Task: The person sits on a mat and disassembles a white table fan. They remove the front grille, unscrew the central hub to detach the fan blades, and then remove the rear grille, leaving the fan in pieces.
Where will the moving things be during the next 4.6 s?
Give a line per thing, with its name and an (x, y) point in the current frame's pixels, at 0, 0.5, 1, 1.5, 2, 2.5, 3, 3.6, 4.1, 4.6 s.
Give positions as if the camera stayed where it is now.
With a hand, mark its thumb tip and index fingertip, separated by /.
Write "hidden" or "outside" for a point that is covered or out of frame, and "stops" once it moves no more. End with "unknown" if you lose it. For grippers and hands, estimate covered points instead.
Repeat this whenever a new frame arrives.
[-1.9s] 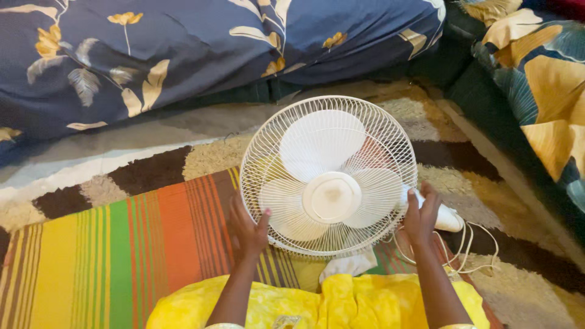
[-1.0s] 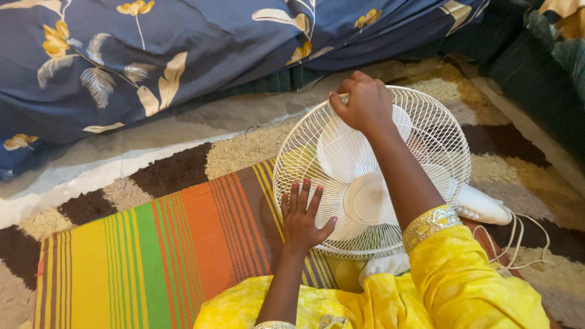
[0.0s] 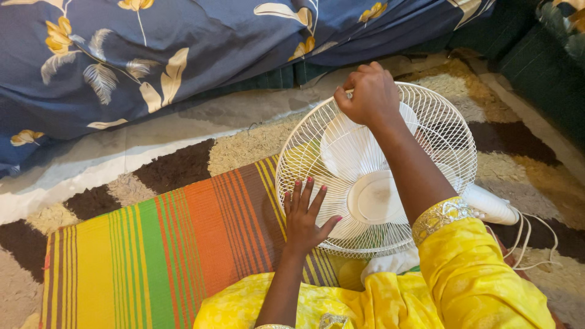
white table fan body with rear grille: (388, 175) (389, 176) (391, 176) (390, 175) (388, 172) (387, 171) (384, 167) (387, 163) (386, 164) (385, 167)
white front grille with center disc: (377, 197) (377, 198) (377, 198) (374, 197) (373, 195) (373, 194) (378, 188) stops
white plastic retaining ring: (377, 169) (377, 169) (378, 169) (376, 167) (375, 164) (374, 163) (371, 158) (374, 152) (372, 154) (372, 158)
left hand: (340, 217)/(324, 185) (340, 218)/(325, 187) (341, 217)/(324, 186) (337, 214)/(287, 175) (320, 199)/(269, 169) (321, 197)/(267, 166) (310, 192)/(269, 171) (295, 184)/(273, 170) stops
right hand: (340, 90)/(349, 89) (342, 88)/(350, 90) (330, 98)/(343, 87) (315, 139)/(327, 96) (315, 140)/(325, 96) (315, 138)/(325, 95) (308, 172)/(323, 132) (315, 173)/(333, 141) stops

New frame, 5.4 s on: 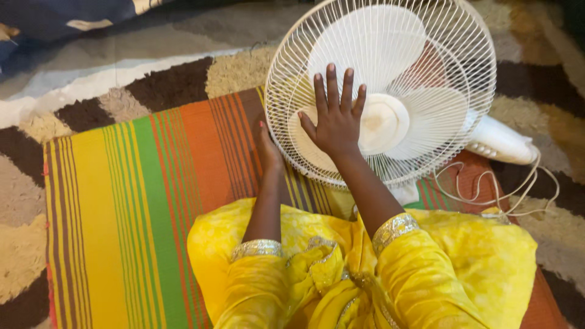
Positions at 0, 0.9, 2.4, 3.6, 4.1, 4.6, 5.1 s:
white table fan body with rear grille: (393, 101) (393, 98) (380, 104) (374, 101) (377, 99) (371, 95) (370, 95)
white front grille with center disc: (378, 124) (382, 119) (371, 126) (359, 124) (358, 122) (351, 119) (349, 120)
white plastic retaining ring: (381, 87) (381, 84) (366, 93) (359, 93) (363, 90) (357, 82) (357, 83)
white three-blade fan propeller: (371, 108) (375, 104) (365, 112) (357, 109) (358, 108) (352, 106) (351, 106)
left hand: (261, 122)/(274, 116) (263, 125)/(273, 125) (259, 127)/(262, 124) (280, 130)/(252, 121) (454, 142)/(469, 113) (451, 136)/(462, 110) (451, 136)/(463, 109)
right hand: (300, 110)/(320, 74) (294, 113)/(328, 68) (290, 127)/(320, 78) (348, 176)/(353, 136) (439, 145)/(445, 136) (428, 144)/(432, 132) (428, 145)/(435, 134)

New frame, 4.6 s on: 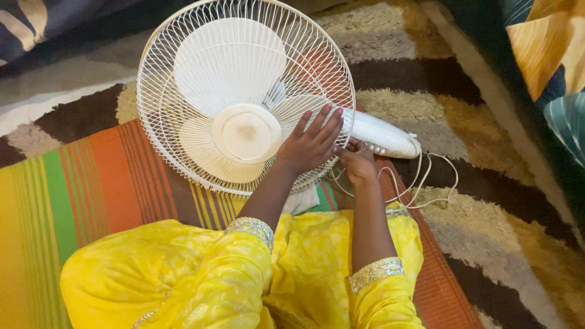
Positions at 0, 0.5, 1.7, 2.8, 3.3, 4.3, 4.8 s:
white table fan body with rear grille: (263, 107) (263, 108) (278, 113) (283, 129) (287, 142) (271, 135) (264, 131)
white front grille with center disc: (247, 133) (245, 134) (260, 140) (265, 153) (269, 166) (258, 159) (252, 159)
white plastic retaining ring: (247, 96) (248, 97) (262, 107) (268, 127) (270, 139) (264, 129) (258, 123)
white three-blade fan propeller: (246, 120) (245, 121) (259, 127) (263, 140) (267, 150) (257, 146) (250, 146)
left hand: (334, 144)/(338, 117) (334, 144)/(338, 117) (344, 100)/(342, 68) (354, 120)/(341, 85) (363, 142)/(361, 103) (163, 116)/(178, 113) (182, 122)/(173, 110)
right hand: (335, 149)/(340, 136) (335, 150)/(343, 138) (348, 103)/(365, 97) (305, 34)/(321, 42) (258, 45)/(277, 35) (248, 38)/(261, 30) (261, 43)/(269, 35)

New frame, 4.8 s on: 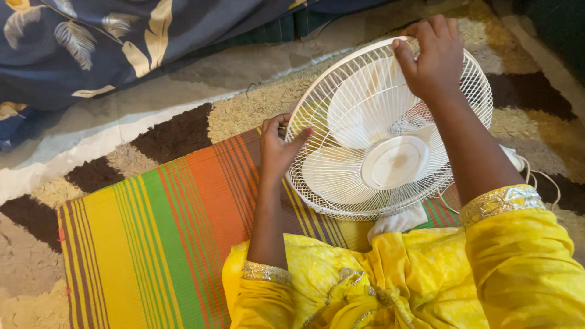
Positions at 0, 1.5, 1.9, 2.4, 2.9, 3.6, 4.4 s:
white table fan body with rear grille: (400, 135) (400, 132) (397, 133) (394, 114) stops
white front grille with center disc: (395, 163) (391, 166) (390, 166) (391, 145) stops
white plastic retaining ring: (388, 127) (385, 146) (381, 147) (379, 146) (391, 165) (407, 192) (481, 150)
white three-blade fan propeller: (382, 150) (382, 154) (381, 153) (382, 133) stops
left hand: (310, 127)/(291, 116) (319, 147)/(278, 125) (324, 151)/(286, 132) (329, 156)/(290, 130) (325, 165)/(287, 141) (302, 176)/(275, 168) (363, 171)/(369, 170)
right hand: (401, 47)/(409, 39) (376, 65)/(390, 54) (384, 59)/(398, 50) (383, 67)/(415, 40) (388, 119)/(424, 89) (439, 171)/(461, 147) (430, 200)/(449, 160)

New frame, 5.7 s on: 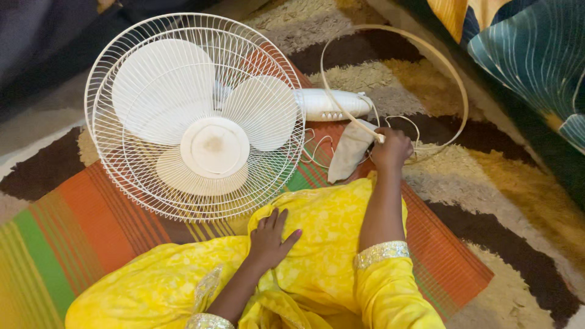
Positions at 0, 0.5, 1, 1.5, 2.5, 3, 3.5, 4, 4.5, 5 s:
white front grille with center disc: (215, 147) (215, 147) (215, 147) (215, 147) (213, 152) (226, 144) (364, 122) (422, 111) (401, 106) (392, 103)
white plastic retaining ring: (395, 93) (409, 88) stops
small white cloth: (350, 151) (351, 148) (318, 171) (299, 201) (314, 189) stops
left hand: (299, 234)/(284, 211) (302, 233)/(287, 216) (303, 224)/(308, 223) (283, 233)/(283, 225) (151, 213)/(150, 217) (148, 225)/(139, 227) (265, 140)/(264, 130) (362, 121)/(374, 119) (315, 165)/(324, 151) (179, 213)/(169, 203)
right hand: (378, 139)/(378, 129) (349, 156)/(353, 146) (323, 163)/(331, 151) (300, 173)/(305, 163) (318, 133)/(311, 134) (329, 129)/(326, 135) (551, 187)/(552, 160) (407, 151)/(432, 150) (370, 150)/(379, 145) (363, 153)/(375, 141)

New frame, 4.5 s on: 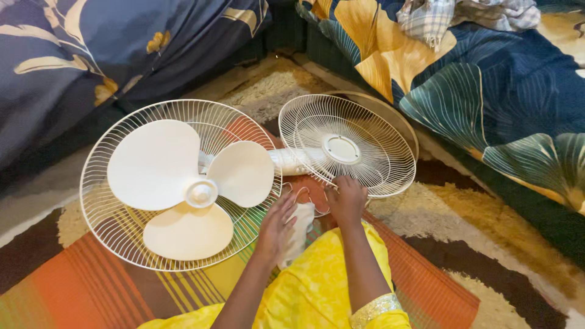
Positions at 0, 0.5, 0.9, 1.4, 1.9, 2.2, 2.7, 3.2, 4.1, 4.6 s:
white table fan body with rear grille: (201, 180) (201, 180) (196, 177) (209, 170) (208, 166) (210, 180) (191, 191) stops
white front grille with center disc: (342, 149) (335, 147) (325, 145) stops
white three-blade fan propeller: (200, 191) (200, 191) (199, 189) (208, 183) (208, 178) (213, 193) (195, 208) (197, 212) (214, 206) (208, 208)
round white hub nut: (201, 194) (201, 194) (203, 190) (212, 184) (213, 178) (219, 192) (209, 204) (211, 212) stops
left hand: (281, 206)/(288, 193) (156, 273)/(145, 264) (151, 259)/(124, 257) (151, 253)/(145, 252) (152, 258)/(143, 258) (165, 288)/(158, 289) (133, 252)/(87, 245) (135, 189)/(105, 174) (205, 283)/(153, 282) (189, 256)/(158, 213)
right hand: (326, 188)/(333, 183) (322, 191)/(329, 179) (260, 206)/(273, 194) (261, 224)/(263, 203) (269, 237)/(268, 213) (266, 231)/(271, 214) (202, 227)/(208, 203) (199, 224)/(198, 210) (198, 220)/(204, 206) (195, 220)/(200, 207)

